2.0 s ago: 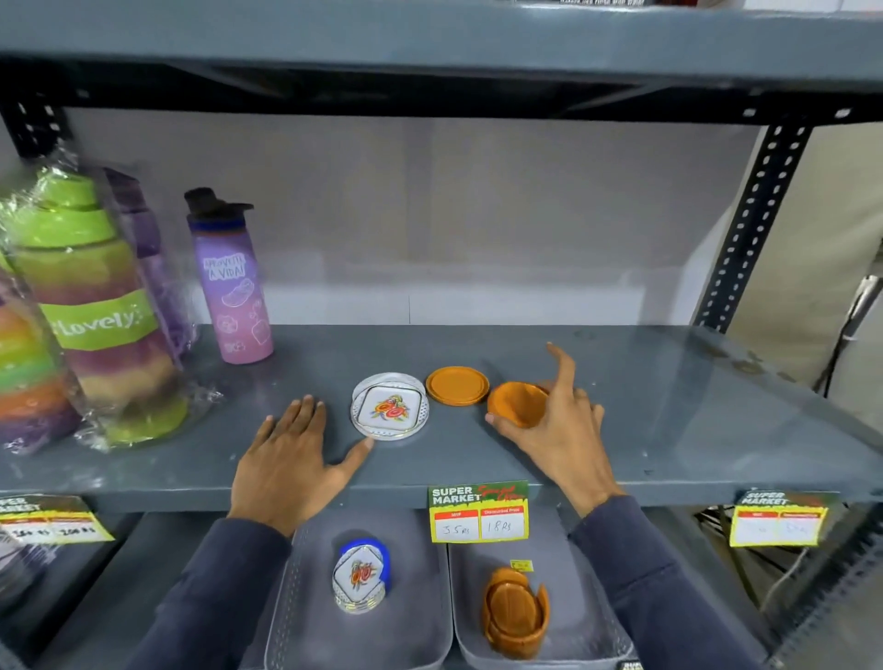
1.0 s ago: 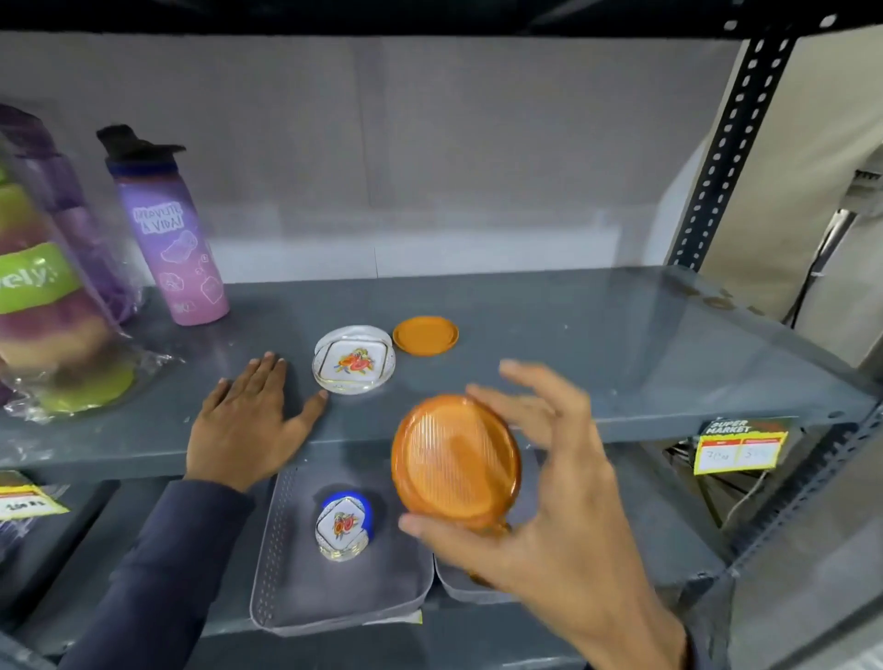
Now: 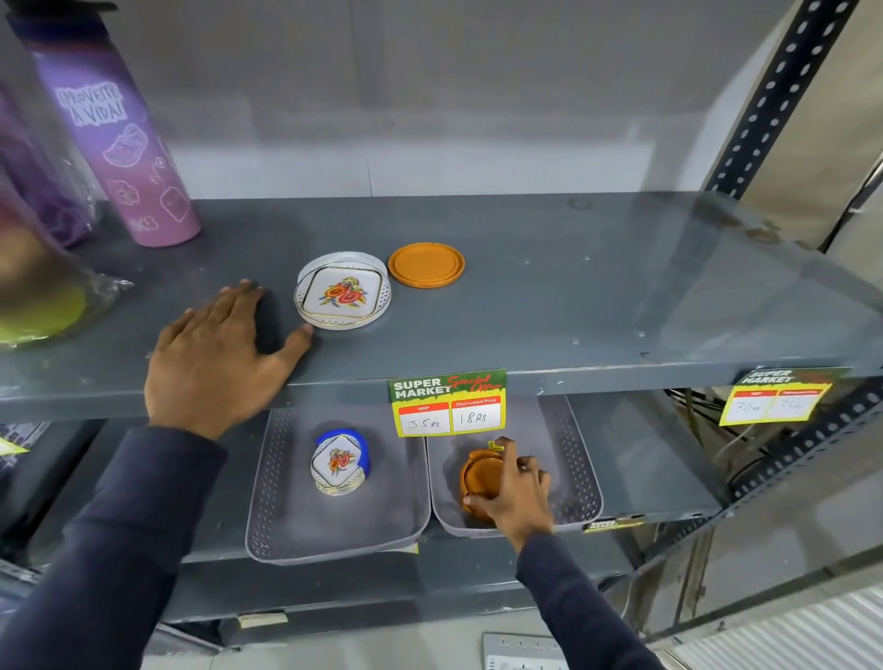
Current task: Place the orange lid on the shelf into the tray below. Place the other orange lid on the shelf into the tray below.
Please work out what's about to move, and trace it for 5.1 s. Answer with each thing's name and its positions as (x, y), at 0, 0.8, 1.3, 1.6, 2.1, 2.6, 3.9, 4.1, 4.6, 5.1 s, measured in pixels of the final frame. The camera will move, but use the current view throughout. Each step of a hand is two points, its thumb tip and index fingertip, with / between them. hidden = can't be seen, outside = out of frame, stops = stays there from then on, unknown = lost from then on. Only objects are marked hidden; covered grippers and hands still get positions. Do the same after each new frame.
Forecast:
round orange lid: (484, 478) (484, 496) (484, 496) (484, 496) (484, 496) (484, 496) hidden hidden hidden hidden
round orange lid: (426, 264) (426, 264) (426, 264) (424, 252) outside (509, 118) (497, 475) (490, 476) stops
right hand: (464, 500)/(498, 445) (473, 373)/(548, 324) (391, 284)/(444, 208) (399, 274)/(448, 204) (371, 171)/outside (623, 102)/(447, 143) (519, 472)/(515, 471) (511, 479)/(515, 477) (518, 479)/(516, 486) (511, 450)/(518, 462)

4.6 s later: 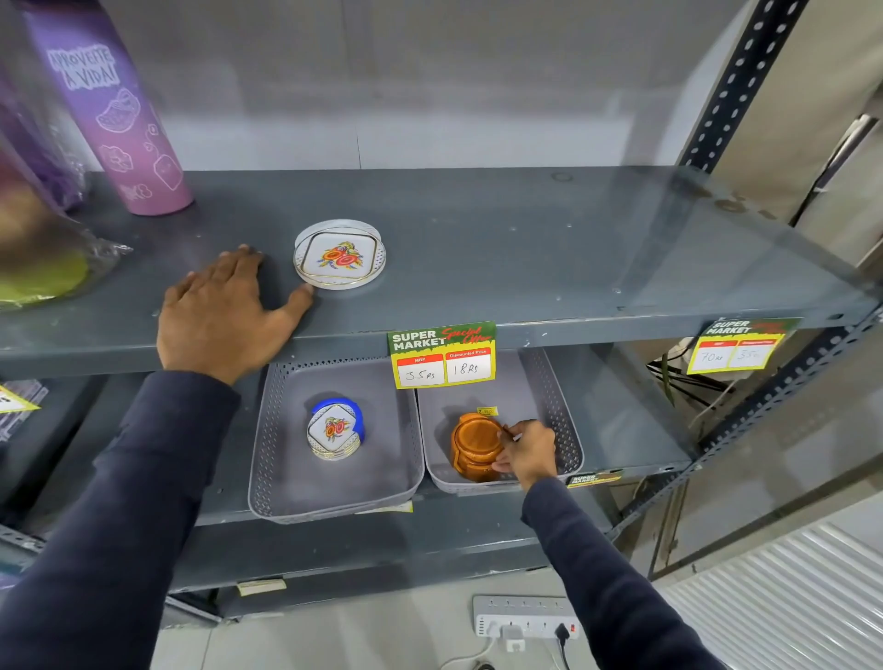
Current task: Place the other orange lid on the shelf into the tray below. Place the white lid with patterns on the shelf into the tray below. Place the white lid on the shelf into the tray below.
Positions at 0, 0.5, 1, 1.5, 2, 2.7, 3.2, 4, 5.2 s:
white lid with floral pattern: (339, 257) (339, 257) (339, 257) (341, 254) (301, 3) (281, 451) (309, 451) (328, 432) (316, 416)
left hand: (306, 287)/(254, 259) (307, 287)/(255, 252) (308, 290)/(257, 250) (291, 282)/(256, 245) (290, 276)/(263, 233) (293, 290)/(263, 249) stops
right hand: (506, 437)/(504, 444) (500, 400)/(506, 411) (361, 200)/(380, 171) (307, 288)/(350, 183) (246, 171)/outside (260, 543)/(314, 390) (290, 477)/(313, 434) (318, 457)/(329, 427) (265, 218)/(332, 104)

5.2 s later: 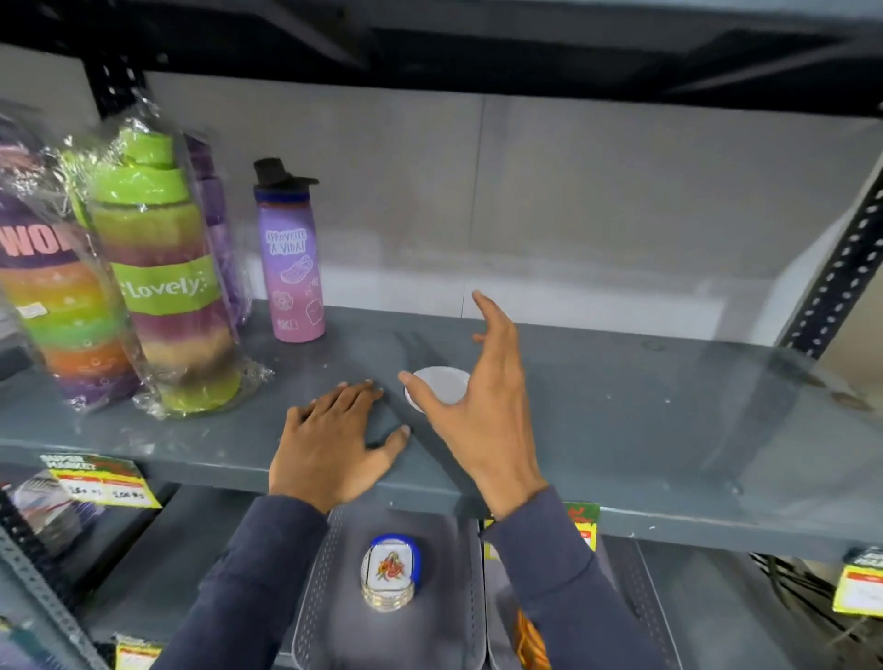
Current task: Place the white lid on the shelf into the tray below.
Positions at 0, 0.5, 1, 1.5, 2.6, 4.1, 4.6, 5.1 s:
white lid with floral pattern and plain underside: (440, 388) (439, 373) (526, 269) (550, 312) (371, 590) (381, 559) (382, 561) (390, 568)
right hand: (400, 377)/(474, 296) (404, 397)/(465, 326) (440, 351)/(624, 253) (585, 289)/(445, 289) (342, 634)/(394, 566) (376, 598)/(396, 556) (384, 601)/(408, 547) (506, 642)/(555, 575)

